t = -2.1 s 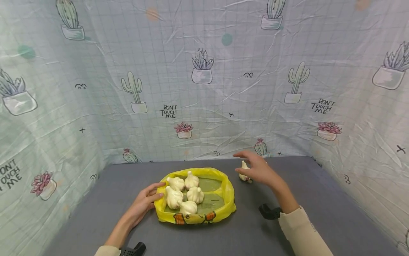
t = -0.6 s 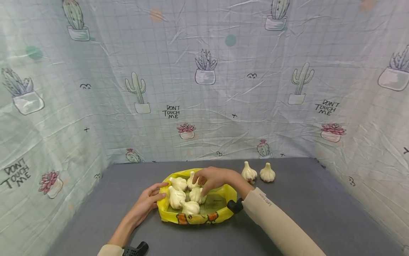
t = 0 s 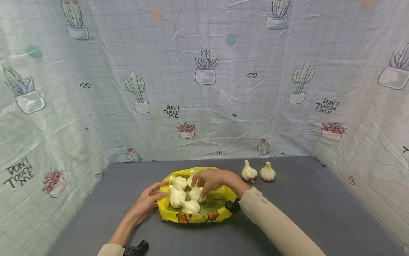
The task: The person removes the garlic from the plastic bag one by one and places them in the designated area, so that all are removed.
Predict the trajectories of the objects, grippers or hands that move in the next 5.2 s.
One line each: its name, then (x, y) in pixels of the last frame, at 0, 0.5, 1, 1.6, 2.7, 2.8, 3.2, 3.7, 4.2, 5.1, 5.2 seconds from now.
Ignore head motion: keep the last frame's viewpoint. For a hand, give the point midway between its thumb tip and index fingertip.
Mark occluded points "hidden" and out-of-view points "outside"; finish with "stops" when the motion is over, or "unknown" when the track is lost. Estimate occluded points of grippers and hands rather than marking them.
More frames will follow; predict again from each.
white garlic bulb: (197, 195) (198, 195) (198, 195) (199, 194) (198, 184) (199, 183) (204, 180) (213, 176) (223, 173) (243, 172) (245, 172)
right hand: (195, 194) (194, 195) (193, 197) (192, 198) (194, 184) (195, 183) (199, 182) (208, 178) (218, 176) (239, 175) (241, 175)

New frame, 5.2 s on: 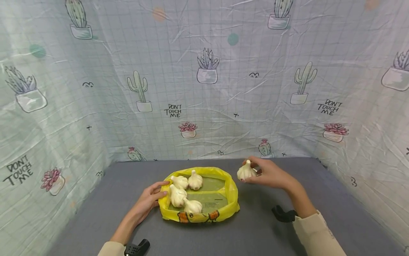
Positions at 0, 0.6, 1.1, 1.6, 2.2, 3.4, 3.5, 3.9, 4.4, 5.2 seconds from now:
white garlic bulb: (246, 172) (254, 172) (260, 171) (268, 168) (279, 164) (290, 169) stops
right hand: (242, 175) (251, 173) (257, 171) (264, 167) (275, 162) (289, 167) (289, 168) stops

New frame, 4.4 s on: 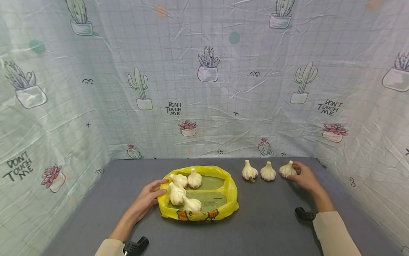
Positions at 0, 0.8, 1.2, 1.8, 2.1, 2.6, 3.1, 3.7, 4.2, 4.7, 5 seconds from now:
right hand: (289, 170) (289, 170) (290, 171) (291, 170) (292, 170) (292, 169) (294, 167) (295, 163) (295, 152) (288, 145) (279, 145)

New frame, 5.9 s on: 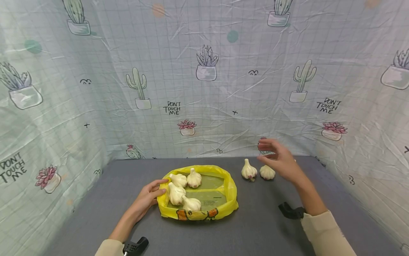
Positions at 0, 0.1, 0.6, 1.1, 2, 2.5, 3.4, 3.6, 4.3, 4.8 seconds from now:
right hand: (257, 149) (254, 150) (233, 151) (212, 154) (193, 163) (191, 169) (191, 178) (189, 179) (188, 184) (188, 179)

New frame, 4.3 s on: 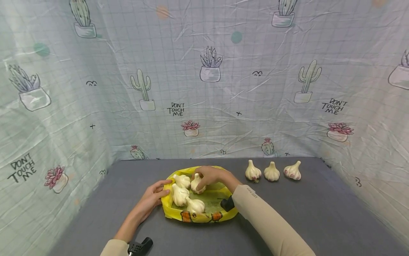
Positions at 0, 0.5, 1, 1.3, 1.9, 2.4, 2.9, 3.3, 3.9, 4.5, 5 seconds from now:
white garlic bulb: (198, 185) (198, 181) (198, 178) (197, 175) (200, 170) (205, 168) (211, 166) (217, 167) (228, 168) (240, 171) (247, 172)
right hand: (192, 185) (192, 180) (193, 175) (192, 174) (194, 171) (198, 169) (205, 167) (211, 166) (222, 167) (235, 171) (242, 172)

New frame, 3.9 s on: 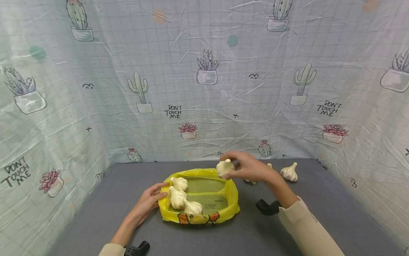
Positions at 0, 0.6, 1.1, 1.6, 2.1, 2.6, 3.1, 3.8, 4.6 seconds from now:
white garlic bulb: (225, 169) (237, 173) (244, 173) (250, 174) (256, 176) (257, 181) (256, 185) (255, 189) (255, 190)
right hand: (220, 169) (232, 173) (239, 174) (247, 174) (253, 177) (253, 181) (252, 184) (252, 187) (251, 189)

